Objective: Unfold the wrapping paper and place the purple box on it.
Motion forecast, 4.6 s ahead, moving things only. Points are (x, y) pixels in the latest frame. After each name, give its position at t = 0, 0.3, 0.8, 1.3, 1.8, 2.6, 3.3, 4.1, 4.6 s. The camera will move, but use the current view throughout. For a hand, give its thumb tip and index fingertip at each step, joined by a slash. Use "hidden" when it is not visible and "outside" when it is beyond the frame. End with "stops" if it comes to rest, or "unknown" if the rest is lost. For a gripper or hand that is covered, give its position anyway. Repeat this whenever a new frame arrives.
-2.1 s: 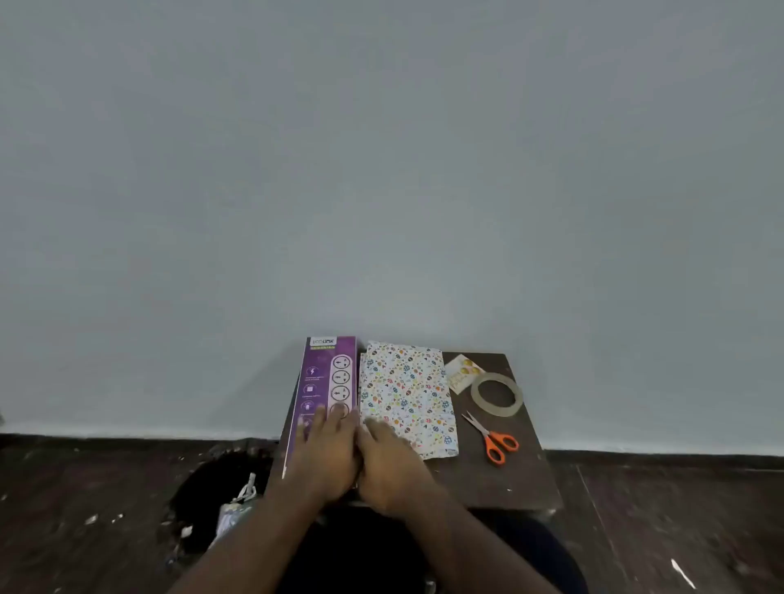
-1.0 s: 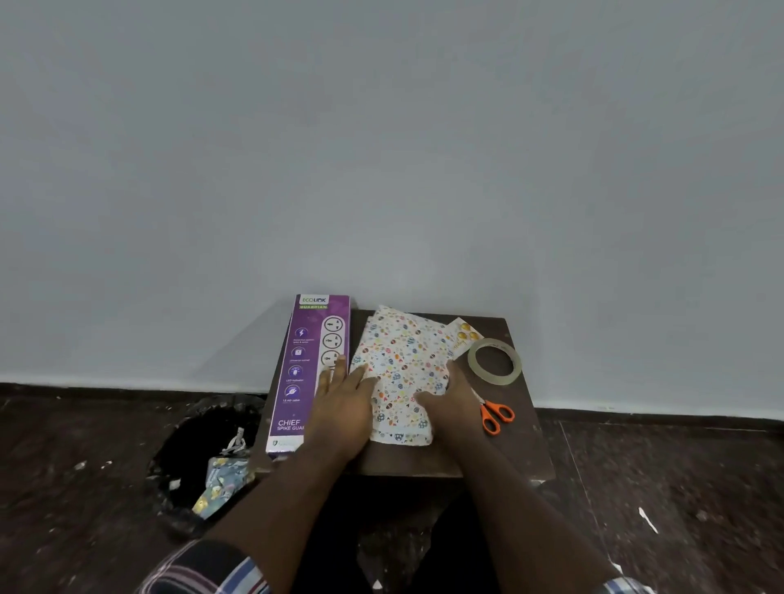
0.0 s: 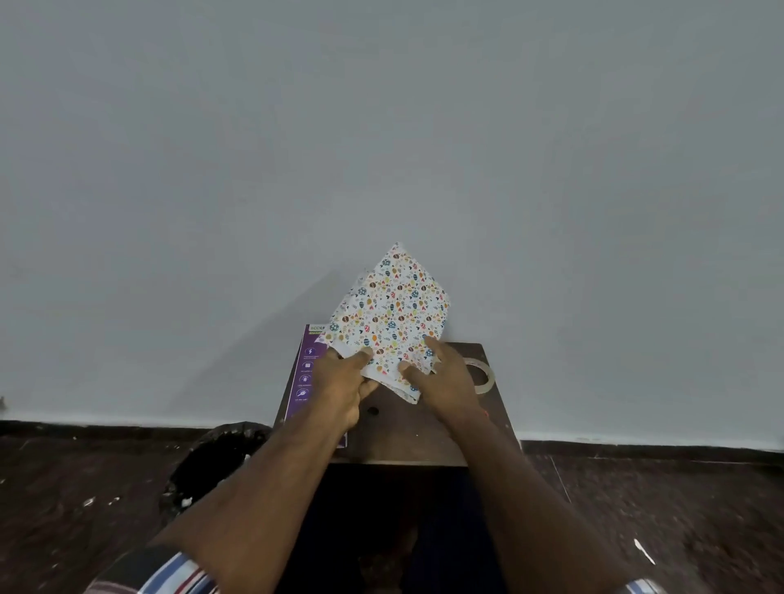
patterned wrapping paper: (387, 321) (398, 314) (385, 330) (385, 324) (347, 314) (354, 329) (353, 336) (350, 338) (367, 331)
roll of clear tape: (477, 376) (477, 376) (477, 376) (477, 376) (477, 376) (477, 376) (460, 366) (452, 366) (461, 362)
left hand: (373, 353)/(364, 343) (382, 352)/(383, 350) (360, 348)/(363, 341) (351, 339)/(356, 343) (351, 349)/(353, 351) (359, 367)/(357, 373) (354, 369)/(351, 376) (351, 371)/(349, 379) (349, 346)/(348, 349)
right hand: (392, 359)/(422, 338) (390, 368)/(414, 342) (427, 354)/(438, 330) (403, 364)/(414, 340) (412, 351)/(424, 342) (460, 378)/(458, 372) (455, 367)/(464, 369) (460, 372)/(453, 362) (379, 388)/(388, 341)

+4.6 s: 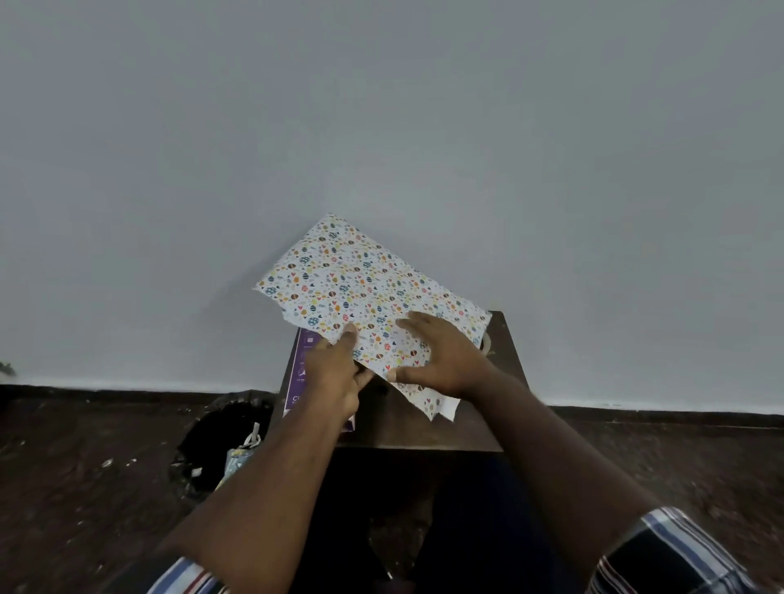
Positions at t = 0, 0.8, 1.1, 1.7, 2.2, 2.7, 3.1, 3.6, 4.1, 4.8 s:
patterned wrapping paper: (374, 309) (352, 290) (387, 269) (411, 268) (414, 316) (397, 339) (374, 310) (345, 298) (357, 296) (330, 311)
left hand: (354, 326)/(352, 328) (344, 291)/(356, 291) (341, 279)/(354, 269) (375, 378)/(358, 322) (339, 327)/(302, 328) (317, 344)/(303, 342) (284, 360)/(290, 366) (331, 361)/(349, 384) (376, 346)/(350, 385) (373, 353)/(369, 330)
right hand: (389, 375)/(399, 318) (413, 306)/(408, 287) (459, 275)/(447, 265) (462, 307)/(459, 296) (460, 348)/(455, 329) (447, 349)/(440, 330) (447, 352)/(447, 335) (444, 348)/(443, 332) (454, 335)/(450, 321) (425, 363)/(420, 358)

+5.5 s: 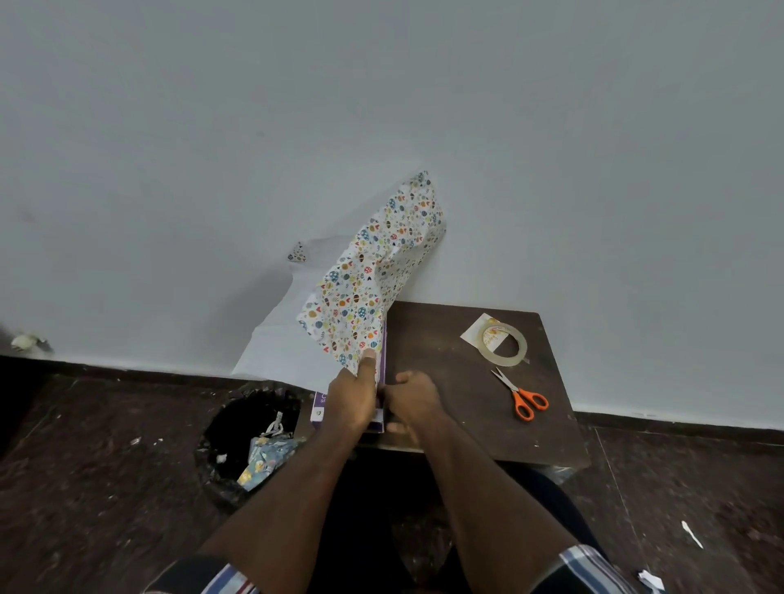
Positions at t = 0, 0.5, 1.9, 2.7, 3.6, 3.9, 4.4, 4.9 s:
patterned wrapping paper: (343, 300) (341, 302) (403, 372) (409, 385) stops
purple power strip box: (377, 386) (377, 384) (650, 281) (441, 355) (391, 347) stops
left hand: (366, 351)/(356, 368) (359, 347)/(352, 367) (445, 448)/(459, 391) (421, 357)/(425, 369) (391, 348)/(384, 353) (395, 356)/(391, 363) (404, 345)/(393, 349) (393, 370)/(388, 343)
right hand: (375, 394)/(386, 384) (370, 391)/(374, 395) (611, 338)/(642, 337) (486, 370)/(454, 378) (420, 400)/(428, 331) (440, 397)/(456, 327) (437, 384)/(444, 320) (436, 388)/(446, 327)

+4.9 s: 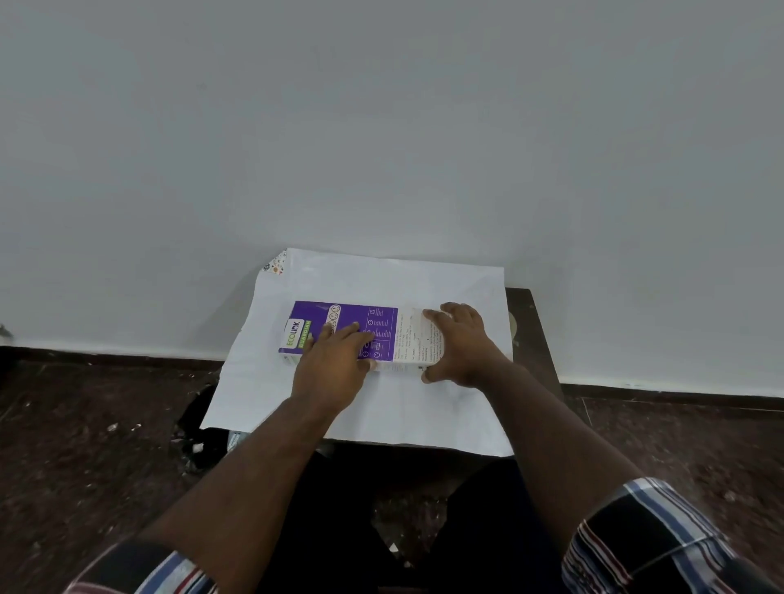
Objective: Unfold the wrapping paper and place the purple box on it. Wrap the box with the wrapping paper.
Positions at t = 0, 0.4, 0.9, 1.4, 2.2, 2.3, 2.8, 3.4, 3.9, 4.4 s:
patterned wrapping paper: (380, 377) (380, 377) (380, 377) (380, 377) (370, 442) (371, 443) (372, 373) (373, 320) (375, 309) (362, 315)
purple power strip box: (374, 334) (375, 335) (376, 330) (379, 329) (378, 319) (378, 319) (378, 319) (378, 319) (376, 321) (365, 317)
left hand: (371, 359)/(366, 329) (372, 361)/(368, 331) (361, 366)/(367, 331) (366, 383)/(375, 350) (363, 445)/(370, 398) (359, 443)/(368, 396) (348, 372)/(341, 353) (353, 318)/(343, 315) (358, 315)/(343, 314) (390, 352)/(391, 373)
right hand: (418, 377)/(429, 310) (420, 378)/(430, 310) (415, 373)/(414, 332) (420, 380)/(416, 359) (420, 449)/(415, 420) (420, 441)/(418, 423) (425, 357)/(426, 354) (433, 315)/(430, 314) (399, 333)/(408, 295) (399, 343)/(405, 309)

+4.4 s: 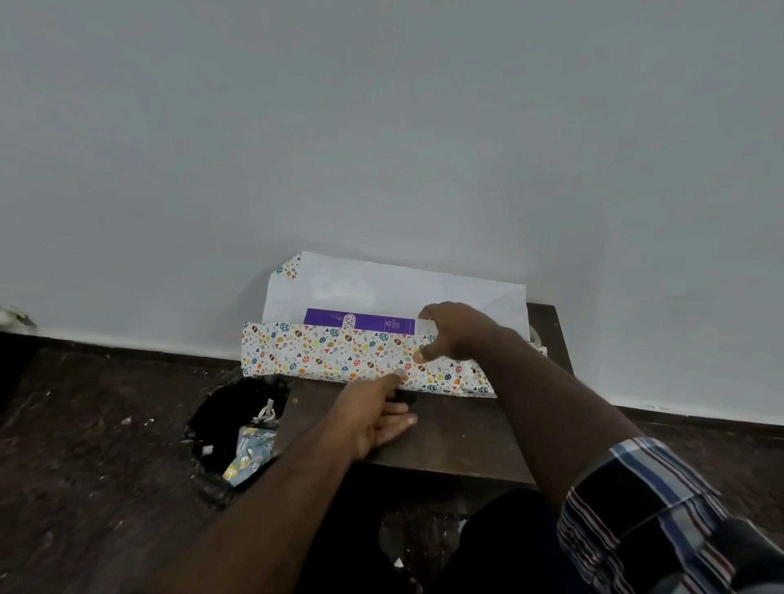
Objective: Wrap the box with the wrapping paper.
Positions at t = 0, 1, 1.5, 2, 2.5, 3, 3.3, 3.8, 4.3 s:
patterned wrapping paper: (380, 340) (378, 341) (406, 370) (396, 377) (405, 381) (405, 390) (409, 392) (396, 383) (393, 384)
purple power strip box: (380, 325) (378, 297) (387, 318) (392, 324) (398, 333) (394, 337) (395, 338) (374, 325) hidden
left hand: (406, 370)/(405, 391) (358, 336)/(355, 334) (377, 360)/(366, 368) (397, 363)/(374, 374) (396, 367)/(367, 382) (393, 373)/(393, 373) (396, 383)/(394, 357) (397, 386)/(402, 336) (396, 385)/(391, 343)
right hand: (415, 360)/(422, 323) (412, 314)/(434, 294) (507, 332)/(487, 322) (441, 370)/(432, 360) (482, 370)/(472, 356) (463, 381)/(456, 378) (475, 394)/(462, 382) (472, 435)/(462, 427) (424, 379)/(417, 365)

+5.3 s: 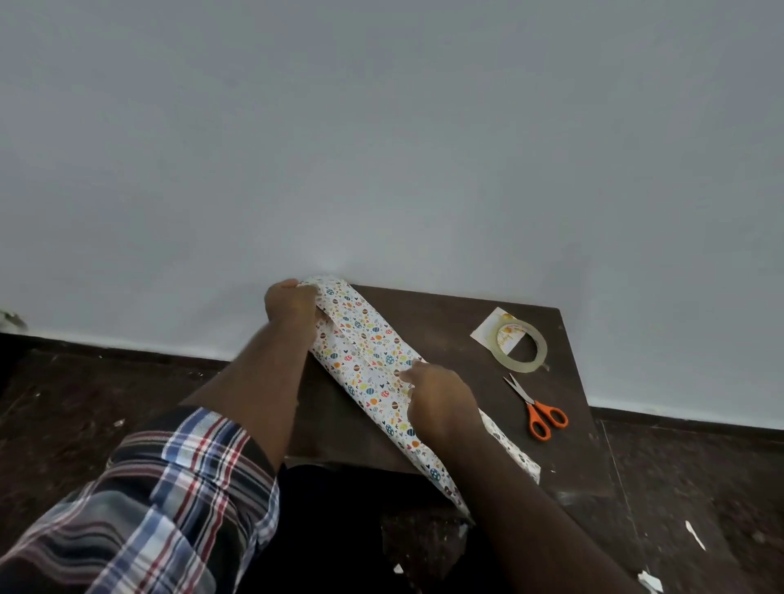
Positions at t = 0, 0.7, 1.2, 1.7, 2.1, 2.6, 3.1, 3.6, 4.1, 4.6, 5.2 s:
right hand: (425, 392)/(400, 364) (423, 394)/(399, 366) (423, 398)/(397, 364) (423, 399)/(398, 365) (422, 398)/(397, 365) (424, 399)/(396, 365) (428, 397)/(397, 362) (425, 398)/(397, 362) (426, 396)/(397, 362) (422, 394)/(397, 367) (529, 422)/(533, 417)

